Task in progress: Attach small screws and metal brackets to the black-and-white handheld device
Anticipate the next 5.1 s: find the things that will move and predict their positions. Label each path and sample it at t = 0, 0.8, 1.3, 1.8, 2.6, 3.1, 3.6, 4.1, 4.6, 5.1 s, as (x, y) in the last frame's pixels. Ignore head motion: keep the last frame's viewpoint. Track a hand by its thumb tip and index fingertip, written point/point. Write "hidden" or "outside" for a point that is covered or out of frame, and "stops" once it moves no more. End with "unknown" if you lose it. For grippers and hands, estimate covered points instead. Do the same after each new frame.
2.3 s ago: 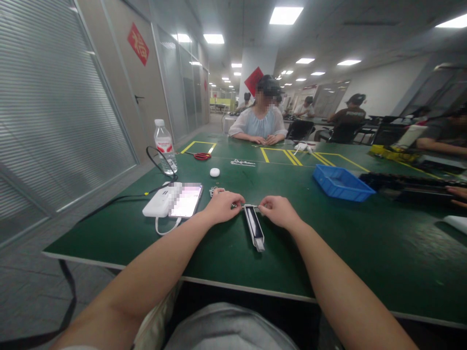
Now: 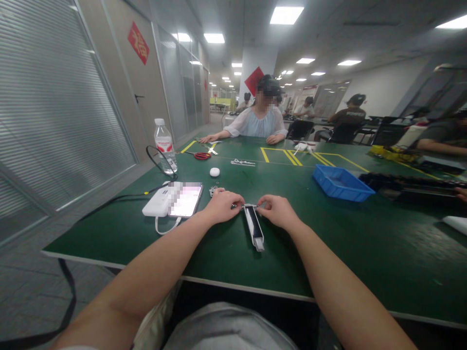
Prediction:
left hand: (241, 207)/(244, 206) (241, 207)/(244, 206) (241, 207)/(245, 206) (241, 208)/(245, 206) (243, 209)/(247, 204) (238, 201)/(240, 192) (227, 204)/(233, 198) (224, 192)/(229, 187) (229, 197)/(233, 193) (237, 207)/(240, 202)

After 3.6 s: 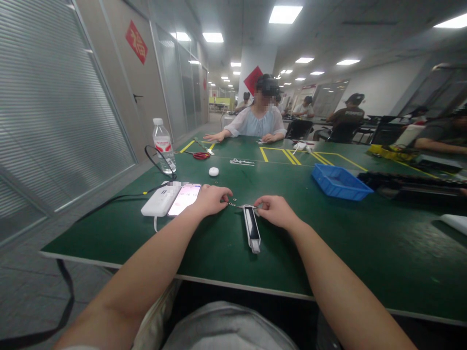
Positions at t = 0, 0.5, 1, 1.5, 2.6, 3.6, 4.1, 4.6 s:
left hand: (226, 203)/(232, 198) (223, 191)/(228, 187) (228, 196)/(232, 193) (236, 207)/(239, 202) (238, 211)/(241, 204) (240, 211)/(240, 208) (243, 211)/(244, 206) (242, 210)/(244, 207)

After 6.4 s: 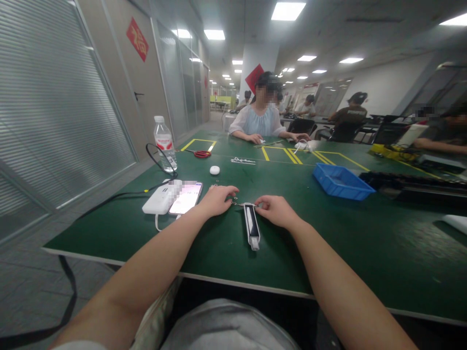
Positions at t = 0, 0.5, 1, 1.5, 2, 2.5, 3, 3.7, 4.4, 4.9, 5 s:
left hand: (229, 201)/(239, 193) (232, 202)/(238, 196) (243, 199)/(244, 194) (249, 201)/(248, 195) (248, 201)/(249, 195) (248, 202)/(251, 194) (248, 203)/(253, 195) (238, 202)/(240, 201) (240, 206)/(240, 206) stops

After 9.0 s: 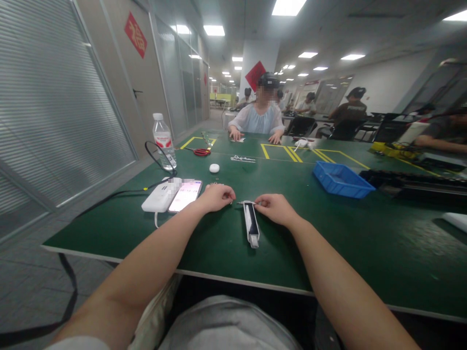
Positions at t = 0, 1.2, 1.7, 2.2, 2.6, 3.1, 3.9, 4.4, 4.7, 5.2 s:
left hand: (231, 201)/(234, 200) (235, 204)/(237, 202) (237, 206)/(238, 202) (237, 208)/(239, 202) (234, 206)/(239, 201) (236, 201)/(239, 200) (236, 204)/(239, 201) (237, 206)/(239, 201) stops

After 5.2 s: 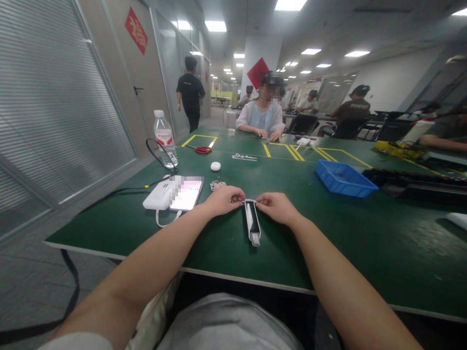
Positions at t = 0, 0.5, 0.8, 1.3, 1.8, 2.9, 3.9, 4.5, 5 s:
left hand: (242, 204)/(244, 201) (242, 206)/(246, 199) (242, 207)/(245, 198) (231, 202)/(237, 196) (232, 201)/(235, 198) (239, 195)/(242, 193) (250, 198)/(252, 197) stops

